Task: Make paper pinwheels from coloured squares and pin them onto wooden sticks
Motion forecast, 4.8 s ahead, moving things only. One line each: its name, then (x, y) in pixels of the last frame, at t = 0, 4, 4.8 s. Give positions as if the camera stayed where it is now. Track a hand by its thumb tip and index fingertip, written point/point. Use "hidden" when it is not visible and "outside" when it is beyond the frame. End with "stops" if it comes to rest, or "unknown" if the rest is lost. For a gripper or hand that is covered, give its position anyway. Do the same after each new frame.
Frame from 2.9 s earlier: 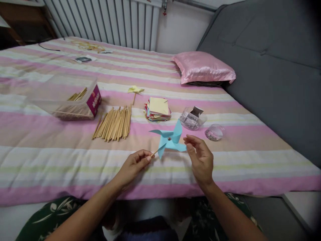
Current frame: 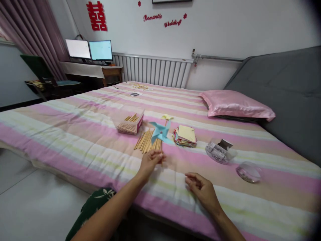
blue paper pinwheel on a stick: (160, 133) (193, 146) (181, 152)
left hand: (163, 154)/(162, 153) (172, 167)/(172, 160) (172, 171)/(171, 163)
right hand: (187, 179)/(185, 176) (188, 175)/(187, 177) (180, 184)/(180, 185)

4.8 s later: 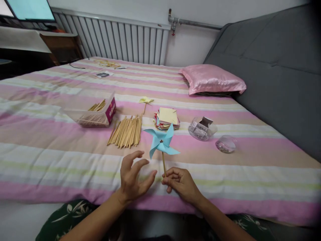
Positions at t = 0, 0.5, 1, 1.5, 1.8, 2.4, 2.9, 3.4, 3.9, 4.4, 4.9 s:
blue paper pinwheel on a stick: (161, 143) (157, 149) (158, 150) (153, 148) (150, 150) (148, 153) (149, 153) (159, 143) (164, 145) (165, 145) (178, 152)
left hand: (152, 168)/(149, 160) (157, 176)/(151, 151) (159, 180)/(151, 154) (142, 169)/(137, 152) (138, 163)/(138, 147) (140, 167)/(143, 152) (142, 168)/(144, 153) (138, 165)/(138, 159) (164, 175)/(167, 174) (162, 173)/(165, 179) (165, 176)/(166, 181)
right hand: (163, 180)/(163, 179) (161, 185)/(161, 184) (160, 187)/(160, 187) (161, 184)/(160, 183) (161, 185)/(160, 184) (161, 188)/(159, 187) (161, 187)/(159, 187) (164, 180)/(162, 180) (161, 180)/(161, 181) (178, 168)/(184, 157) (179, 167)/(178, 161)

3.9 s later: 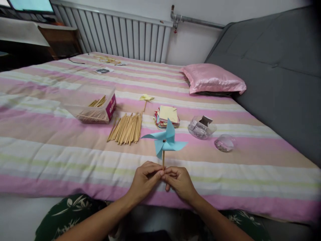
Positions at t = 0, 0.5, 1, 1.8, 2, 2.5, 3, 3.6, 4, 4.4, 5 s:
blue paper pinwheel on a stick: (164, 142) (165, 142) (178, 149) (190, 156) (191, 157) (188, 156) (187, 155) (184, 151) (181, 148) (179, 146) (176, 143)
left hand: (163, 171)/(166, 170) (162, 169)/(164, 175) (164, 172)/(165, 177) (165, 172)/(167, 176) (164, 172)/(167, 176) (164, 172)/(166, 177) (164, 173)/(165, 181) (164, 171)/(165, 178) (162, 169)/(163, 177) (161, 169)/(164, 175) (161, 168)/(164, 173)
right hand: (160, 176)/(160, 177) (177, 164)/(184, 154) (178, 163)/(177, 158) (195, 156)/(196, 149) (193, 156)/(194, 154) (190, 156)/(191, 155) (188, 156)/(187, 152) (192, 154)/(194, 145) (205, 153)/(200, 141) (195, 159)/(189, 149) (192, 162)/(186, 154)

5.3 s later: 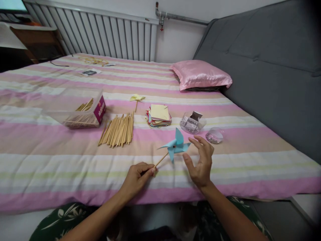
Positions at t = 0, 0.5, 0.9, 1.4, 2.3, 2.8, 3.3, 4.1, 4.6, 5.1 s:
blue paper pinwheel on a stick: (174, 147) (178, 152) (178, 152) (161, 137) (157, 137) stops
left hand: (155, 169)/(158, 175) (157, 170)/(159, 178) (157, 170)/(158, 177) (152, 165)/(155, 170) (153, 166)/(156, 167) (155, 167)/(157, 171) (155, 168)/(158, 173) stops
right hand: (185, 153)/(189, 142) (182, 152)/(183, 151) (181, 152)/(181, 151) (187, 149)/(191, 139) (153, 182)/(149, 178) (152, 182)/(149, 182) (152, 180)/(152, 181) stops

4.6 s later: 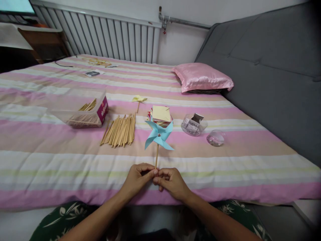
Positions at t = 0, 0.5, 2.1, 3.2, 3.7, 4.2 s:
blue paper pinwheel on a stick: (159, 137) (159, 136) (142, 92) hidden (145, 102) (145, 102)
left hand: (158, 171)/(159, 175) (158, 171)/(159, 175) (128, 166)/(133, 166) (131, 162)/(137, 163) stops
right hand: (153, 180)/(154, 181) (153, 180)/(154, 182) (142, 111)/(145, 111) unknown

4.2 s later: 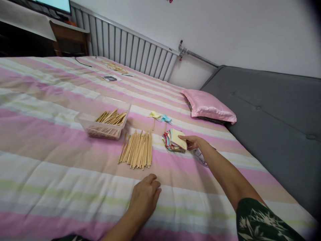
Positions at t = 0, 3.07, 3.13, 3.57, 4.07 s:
bunch of wooden sticks: (137, 149) hidden hidden (145, 160) (149, 159)
stack of coloured paper squares: (175, 141) (186, 139) stops
left hand: (157, 187)/(161, 189) (130, 153)/(130, 154) (131, 153)/(130, 153) (142, 163)/(144, 157) (143, 164)/(143, 158)

